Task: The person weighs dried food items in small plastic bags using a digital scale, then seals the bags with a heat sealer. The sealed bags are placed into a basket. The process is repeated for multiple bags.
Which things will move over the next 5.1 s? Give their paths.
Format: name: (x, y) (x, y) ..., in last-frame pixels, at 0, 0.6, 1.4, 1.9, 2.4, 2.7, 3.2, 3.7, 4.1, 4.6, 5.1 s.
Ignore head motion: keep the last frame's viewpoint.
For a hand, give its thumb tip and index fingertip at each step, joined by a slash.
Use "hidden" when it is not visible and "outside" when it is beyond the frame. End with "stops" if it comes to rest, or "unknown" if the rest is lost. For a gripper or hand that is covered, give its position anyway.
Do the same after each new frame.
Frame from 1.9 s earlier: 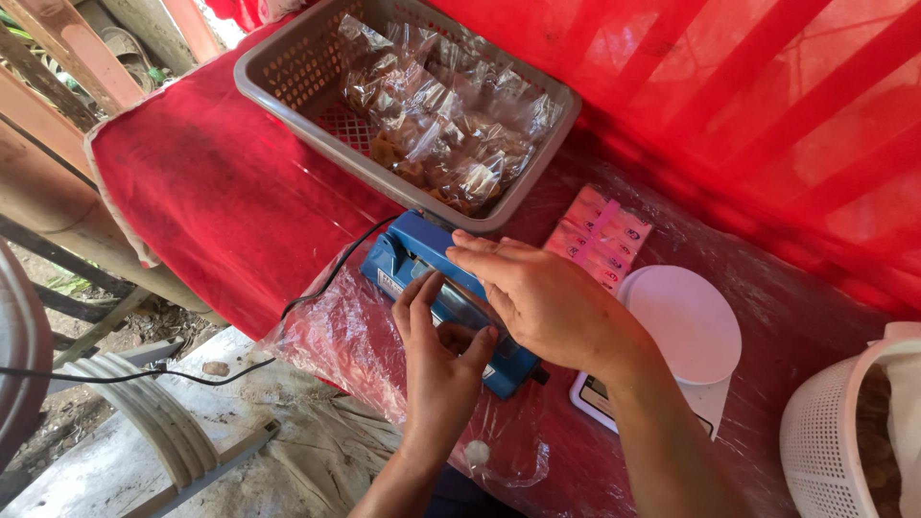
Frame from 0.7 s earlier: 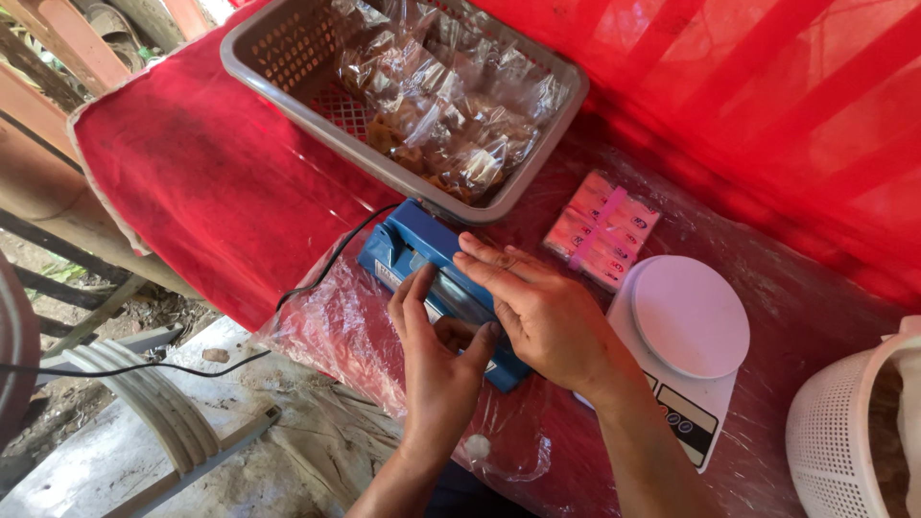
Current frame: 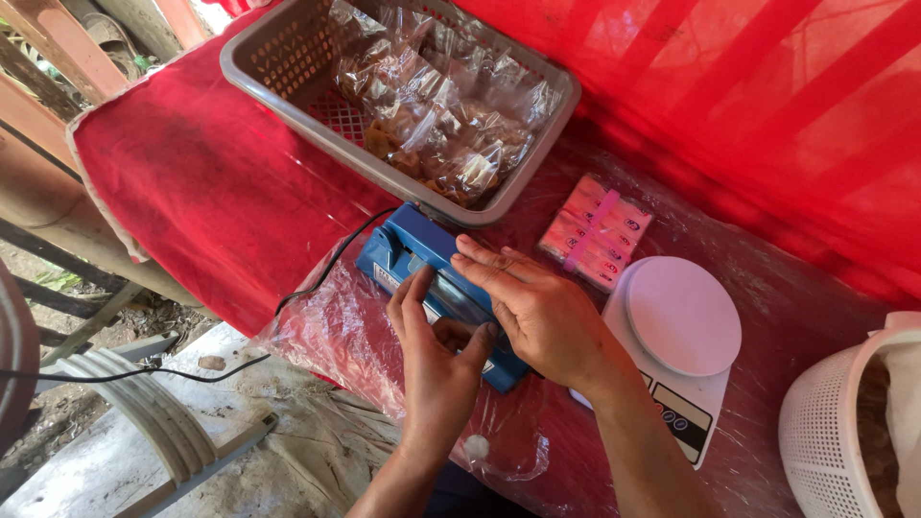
blue heat sealer: (442, 291) (445, 293) (444, 293) (449, 293) (472, 290) stops
clear bag of dried chips: (453, 324) (456, 325) (455, 326) (460, 324) (595, 323) (780, 356) (818, 315) (812, 316) (798, 311) (735, 232) (505, 49)
left hand: (490, 328)/(427, 267) (491, 329)/(429, 268) (489, 327)/(429, 267) (493, 328)/(433, 265) (596, 363)/(589, 275) (707, 338)/(747, 288) (715, 320)/(723, 314) (721, 310)/(720, 304) (716, 307)/(716, 304) (665, 271)/(614, 225) (624, 288)/(634, 250)
right hand: (493, 299)/(459, 257) (494, 299)/(461, 257) (492, 299)/(458, 257) (490, 289)/(458, 252) (673, 233)/(672, 168) (695, 400)/(670, 345) (728, 334)/(730, 312) (745, 325)/(731, 308) (724, 318)/(725, 300) (759, 229)/(739, 216) (555, 69)/(543, 61)

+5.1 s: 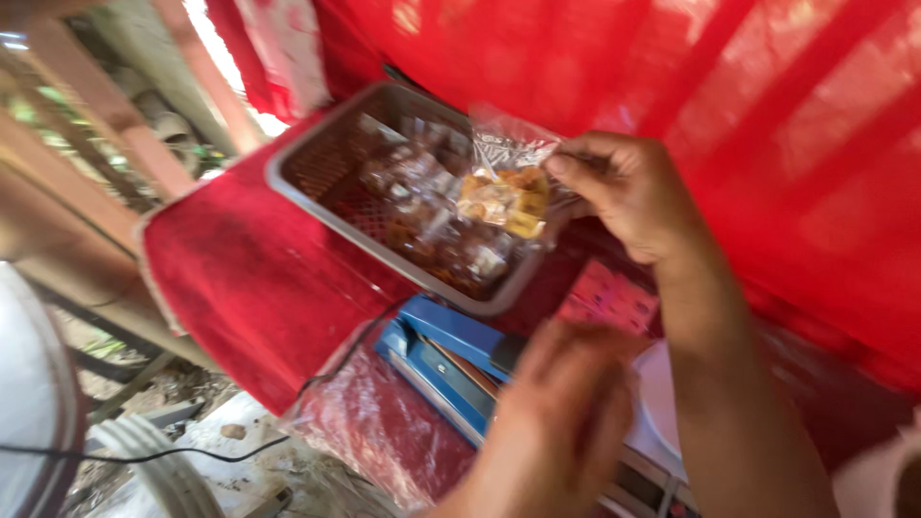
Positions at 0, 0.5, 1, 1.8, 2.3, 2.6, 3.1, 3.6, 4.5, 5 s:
clear bag of dried chips: (509, 180) (370, 146) (397, 166) stops
small clear plastic bag: hidden hidden hidden hidden hidden hidden (728, 403) (720, 438) (748, 498) (735, 508)
left hand: (623, 382)/(631, 345) (495, 233)/(480, 200) (498, 233)/(487, 205) (665, 407)/(678, 374) (641, 410)/(641, 358) (630, 403)/(613, 343) (680, 418)/(685, 399) (693, 422)/(687, 444) (737, 473)/(673, 470) (775, 490)/(716, 505)
right hand: (561, 168)/(550, 160) (400, 132)/(396, 132) (426, 151)/(423, 130) (592, 328)/(590, 325) (599, 351)/(608, 346) (616, 350)/(637, 345) (827, 445)/(815, 442) (784, 448)/(781, 450) (806, 501)/(810, 496) (743, 504)/(755, 494)

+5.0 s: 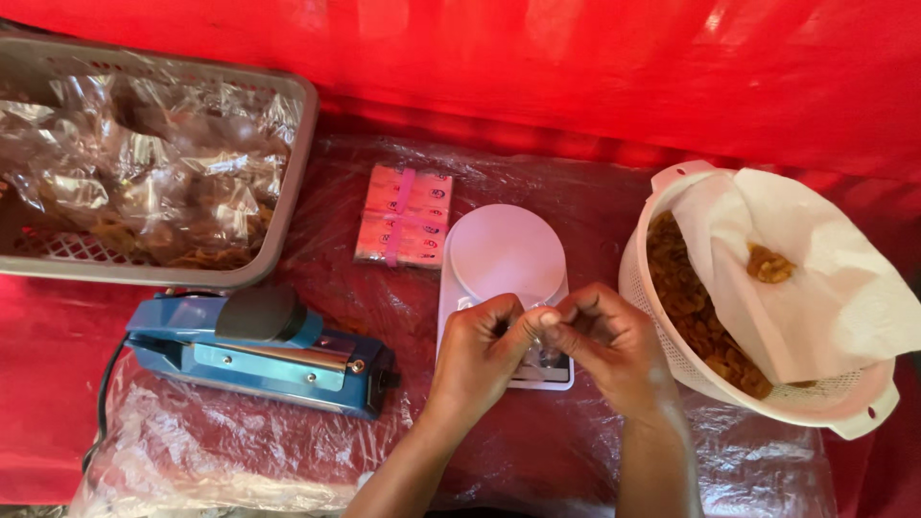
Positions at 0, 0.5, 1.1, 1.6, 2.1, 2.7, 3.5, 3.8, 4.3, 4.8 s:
small clear plastic bag: (538, 338) (549, 316) (562, 302) (570, 301) (577, 306) (581, 305) (575, 312) (568, 308) (586, 295) (595, 300)
handful of dried chips: hidden hidden hidden hidden hidden (716, 310) (593, 312) (590, 308) (582, 300) (571, 317)
left hand: (551, 309)/(521, 345) (517, 309)/(540, 328) (523, 316)/(553, 275) (531, 315)/(561, 283) (535, 314)/(570, 283) (541, 311)/(575, 273) (562, 317)/(583, 278) (546, 304)/(572, 267) (539, 265)/(505, 217) (552, 283)/(572, 292)
right hand: (548, 330)/(555, 318) (576, 318)/(579, 300) (665, 321)/(652, 277) (675, 335)/(675, 341) (677, 336)/(665, 337) (694, 320)/(698, 314) (594, 320)/(592, 302) (584, 315)/(570, 292) (619, 285)/(609, 267) (640, 323)/(620, 285)

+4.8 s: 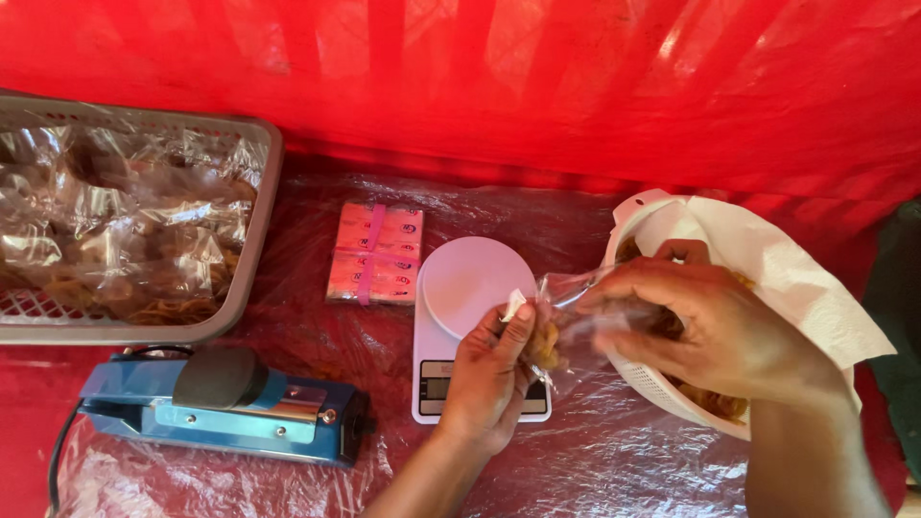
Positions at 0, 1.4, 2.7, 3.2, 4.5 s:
small clear plastic bag: (564, 325) (579, 306) (579, 304) (583, 318) (573, 318)
handful of dried chips: (543, 342) (539, 323) (538, 318) (550, 340) hidden
handful of dried chips: hidden hidden hidden (683, 316) (571, 318)
left hand: (523, 310)/(543, 317) (553, 329)/(559, 315) (546, 326)/(553, 316) (523, 306)/(550, 333) (574, 351)/(586, 342)
right hand: (606, 346)/(585, 310) (666, 350)/(669, 344) (676, 360)/(655, 339) (672, 324)/(669, 319) (608, 302)/(585, 290)

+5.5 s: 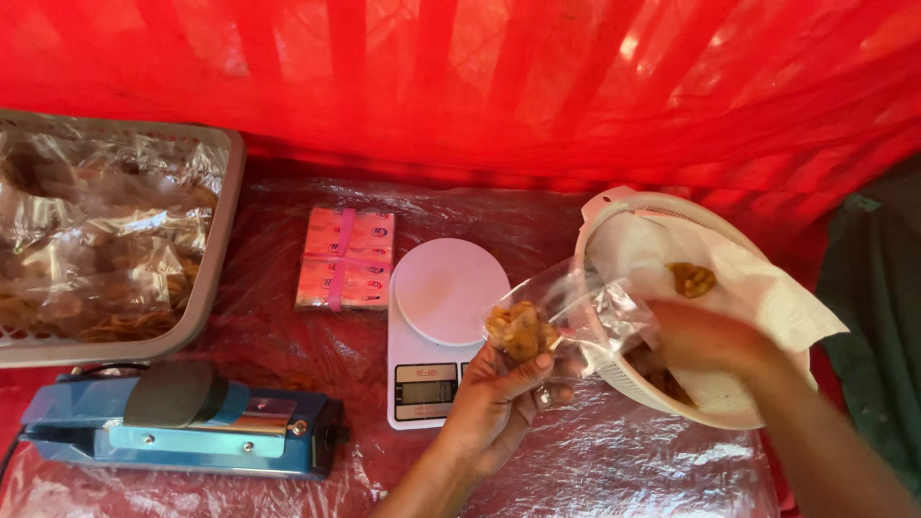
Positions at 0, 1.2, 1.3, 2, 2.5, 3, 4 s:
small clear plastic bag: (558, 319) (564, 333) (564, 335) (556, 336) (564, 332) (560, 346) (571, 338)
handful of dried chips: hidden (703, 274) (696, 276) (592, 317) (581, 335) hidden hidden
left hand: (547, 353)/(551, 329) (500, 321)/(553, 325) (503, 321)/(556, 327) (504, 321)/(550, 323) (496, 324)/(557, 318) (543, 350)/(559, 322) (528, 341)/(542, 329)
right hand: (636, 318)/(631, 306) (731, 284)/(712, 260) (716, 288)/(697, 261) (609, 329)/(575, 281) (609, 330)/(595, 312) (609, 347)/(583, 309) (637, 318)/(650, 350)

